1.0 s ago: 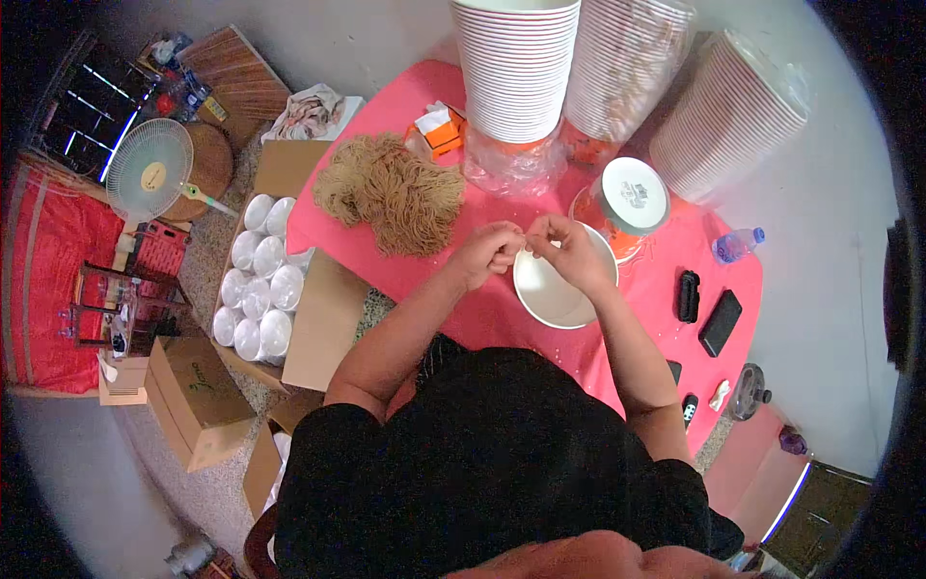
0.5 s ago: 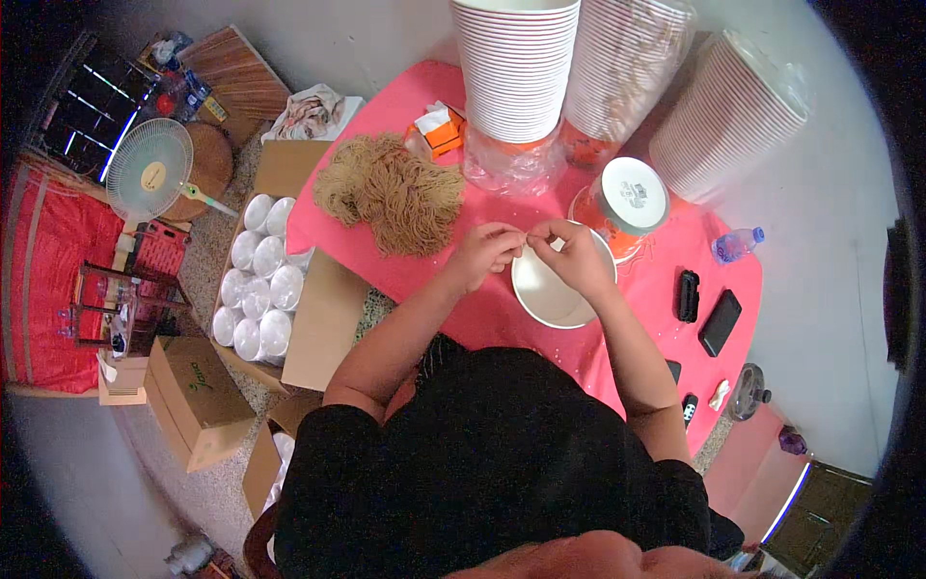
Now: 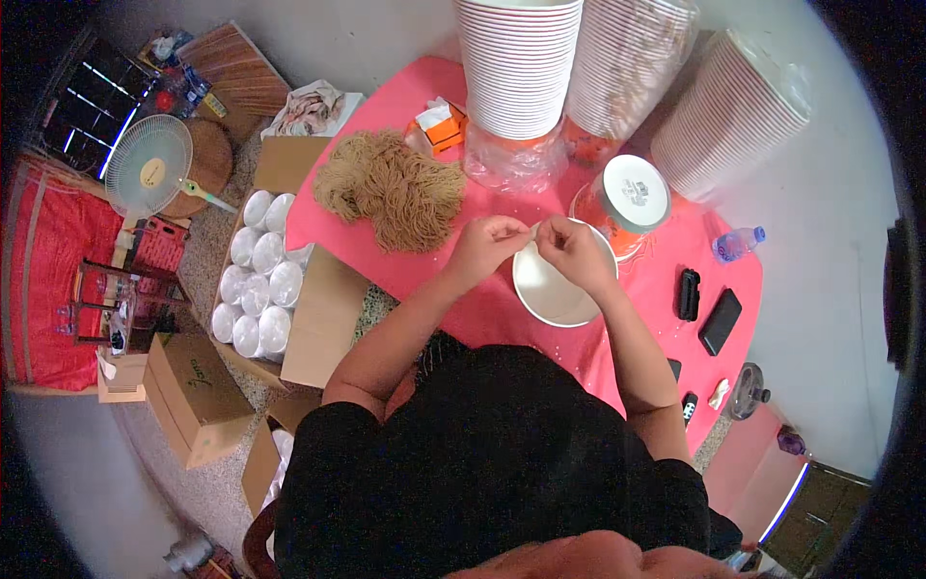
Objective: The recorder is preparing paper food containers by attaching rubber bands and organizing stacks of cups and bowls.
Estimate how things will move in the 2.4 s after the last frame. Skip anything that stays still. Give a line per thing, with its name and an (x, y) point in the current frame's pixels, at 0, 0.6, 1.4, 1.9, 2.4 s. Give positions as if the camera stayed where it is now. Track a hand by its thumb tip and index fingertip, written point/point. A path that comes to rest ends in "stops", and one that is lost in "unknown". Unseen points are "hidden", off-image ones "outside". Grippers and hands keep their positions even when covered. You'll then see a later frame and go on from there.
orange paper bucket with white interior: (564, 274) (564, 274) (553, 263) (578, 268) (557, 243)
short tan string: (532, 232) (536, 236) (538, 237) (557, 241) (532, 280)
left hand: (524, 238)/(528, 234) (534, 238)/(534, 228) (508, 236)/(503, 237) (527, 269)/(517, 230) (497, 245)/(504, 224)
right hand: (543, 241)/(545, 242) (554, 239)/(557, 238) (575, 243)/(565, 250) (583, 252)/(576, 256) (579, 320)/(565, 295)

